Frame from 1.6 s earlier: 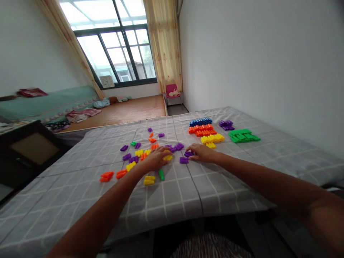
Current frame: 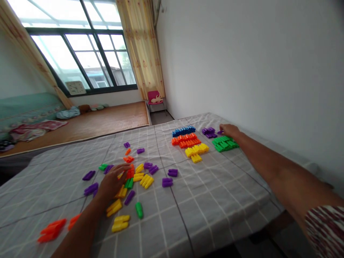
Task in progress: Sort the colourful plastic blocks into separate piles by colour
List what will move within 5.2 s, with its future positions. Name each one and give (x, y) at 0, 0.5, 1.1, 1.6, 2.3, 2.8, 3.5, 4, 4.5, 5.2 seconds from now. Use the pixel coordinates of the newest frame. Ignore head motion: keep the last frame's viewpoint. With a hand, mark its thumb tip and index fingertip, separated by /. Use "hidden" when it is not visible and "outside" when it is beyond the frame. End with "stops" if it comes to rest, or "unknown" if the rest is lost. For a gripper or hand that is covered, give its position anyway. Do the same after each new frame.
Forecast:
orange block: (128, 159) (128, 159) (128, 159) (127, 165) (138, 163) (191, 136) (190, 136) hidden hidden hidden
yellow block: (121, 223) (121, 223) (121, 223) (121, 223) (121, 223) (121, 223) (121, 223) (121, 223) (121, 223) (128, 195)
purple block: (167, 183) (167, 183) (167, 183) (167, 183) (167, 183) (167, 183) (167, 183) (167, 183) (167, 186) (155, 169)
orange block: (52, 230) (52, 230) (52, 230) (52, 230) (52, 230) (52, 230) (65, 225) (74, 222) (108, 178) hidden
orange block: (74, 221) (74, 221) (74, 221) (74, 221) (74, 221) (74, 221) (74, 221) (94, 207) (115, 179) (115, 179)
left hand: (129, 172)/(132, 168) (124, 171)/(129, 166) (109, 173)/(118, 165) (104, 180)/(108, 173) (116, 173)/(119, 165) (114, 171)/(117, 166) (83, 175)/(86, 168) (85, 218)/(90, 198) (105, 169)/(101, 167) (127, 155)/(132, 159)

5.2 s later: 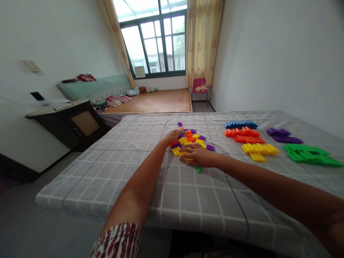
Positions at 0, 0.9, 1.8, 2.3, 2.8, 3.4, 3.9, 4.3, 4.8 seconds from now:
yellow block: (188, 159) (197, 155) stops
yellow block: hidden hidden (200, 143) (201, 140) (215, 139) (232, 124) (238, 147) stops
left hand: (183, 129)/(184, 134) (178, 129)/(181, 131) (178, 130)/(181, 132) (179, 131)/(181, 132) (186, 131)/(187, 130) (186, 130)/(188, 130) (169, 131)/(172, 129) (176, 134)/(179, 133) (178, 134)/(180, 133)
right hand: (186, 163)/(180, 160) (203, 135)/(199, 134) (200, 146)/(197, 142) (201, 145)/(195, 137) (216, 143)/(210, 135) (232, 129)/(226, 120) (240, 152)/(233, 143) (203, 148)/(199, 146) (191, 148)/(190, 142)

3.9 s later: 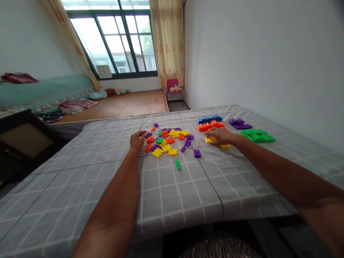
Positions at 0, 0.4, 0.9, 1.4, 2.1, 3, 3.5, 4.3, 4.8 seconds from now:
yellow block: (167, 148) (167, 148) (166, 148) (170, 150) (208, 134) (218, 137) hidden hidden hidden
yellow block: hidden hidden hidden hidden hidden (164, 142) (168, 139) (175, 138) (235, 134)
left hand: (145, 135)/(148, 132) (152, 137)/(156, 135) (155, 136)/(157, 135) (154, 137)/(156, 136) (154, 137)/(156, 136) (165, 146)/(167, 140) (168, 134)/(170, 131) (170, 135)/(170, 131) (158, 131)/(158, 130)
right hand: (212, 144)/(206, 137) (180, 147)/(176, 145) (169, 148)/(168, 143) (170, 156)/(168, 150) (205, 137)/(206, 133) (186, 140)/(184, 139) (175, 143)/(169, 135) (175, 144)/(171, 135) (233, 136)/(232, 132)

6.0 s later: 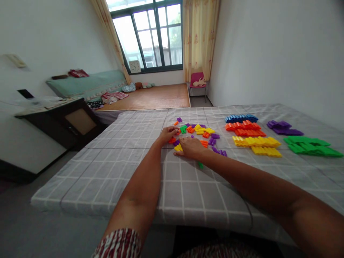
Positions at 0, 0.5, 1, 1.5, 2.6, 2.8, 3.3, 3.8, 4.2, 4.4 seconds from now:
yellow blocks: (179, 148) (195, 138) (195, 133) (246, 134) hidden hidden hidden hidden hidden hidden
yellow block: hidden hidden hidden (211, 130) (197, 128) (199, 132) (209, 131) (210, 132) (225, 131) (268, 135)
left hand: (180, 131)/(180, 131) (184, 136)/(185, 135) (194, 132)/(192, 129) (190, 130)/(189, 129) (189, 137)/(190, 139) (187, 134)/(187, 136) (194, 139)/(201, 137) (190, 137)/(193, 137) (188, 136)/(190, 135) (186, 136)/(189, 135)
right hand: (176, 153)/(179, 143) (196, 141)/(190, 134) (195, 138)/(191, 128) (248, 140)/(239, 130) (198, 129)/(195, 128) (197, 132)/(196, 131) (211, 133)/(207, 130) (210, 137)/(206, 130) (224, 132)/(224, 129) (269, 134)/(268, 133)

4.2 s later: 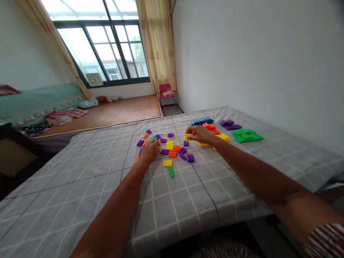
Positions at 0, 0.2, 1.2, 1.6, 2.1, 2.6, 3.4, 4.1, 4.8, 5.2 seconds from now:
yellow block: (189, 137) (220, 134) (221, 137) hidden hidden hidden hidden hidden hidden hidden
yellow block: (170, 145) (170, 145) (183, 146) (188, 152) (203, 146) (208, 148) hidden hidden hidden hidden
yellow block: hidden hidden hidden hidden (172, 143) (171, 145) (169, 146) (174, 147) (176, 145) (195, 134)
left hand: (158, 148)/(161, 147) (156, 149)/(159, 147) (180, 148)/(178, 147) (173, 146)/(174, 144) (172, 148)/(174, 146) (168, 146)/(171, 145) (170, 150)/(170, 142) (175, 151)/(175, 146) (175, 148)/(176, 137) (177, 149)/(179, 142)
right hand: (189, 138)/(188, 135) (220, 133)/(220, 132) (186, 139)/(186, 138) (189, 147)/(189, 146) (204, 150)/(201, 147) (210, 152)/(207, 153) (192, 150)/(189, 149) (188, 148)/(183, 145) (176, 147)/(174, 142) (196, 138)/(192, 135)

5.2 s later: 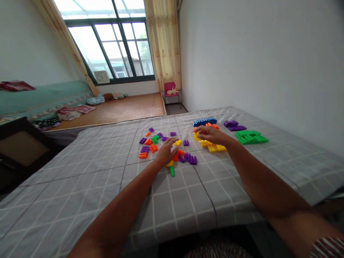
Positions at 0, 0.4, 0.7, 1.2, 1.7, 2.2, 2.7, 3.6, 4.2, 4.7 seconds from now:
yellow block: (170, 163) (170, 163) (170, 163) (170, 163) (170, 163) (170, 163) (166, 158) (180, 167) (224, 142) hidden
yellow block: (197, 134) (215, 140) hidden hidden hidden hidden hidden hidden hidden hidden
yellow block: (178, 143) (178, 143) (178, 143) (192, 139) (216, 143) hidden hidden hidden hidden hidden
left hand: (178, 148)/(180, 141) (174, 148)/(178, 143) (168, 147)/(172, 144) (168, 148)/(172, 147) (167, 144)/(171, 142) (165, 170)/(166, 164) (151, 170)/(156, 165) (161, 154)/(164, 152) stops
right hand: (198, 138)/(194, 135) (213, 144)/(213, 142) (190, 140)/(189, 139) (192, 143)/(187, 136) (218, 147)/(209, 141) (184, 155)/(175, 155) (170, 162)/(163, 161) (187, 171)/(178, 166) (222, 144)/(217, 137) (185, 154)/(184, 151)

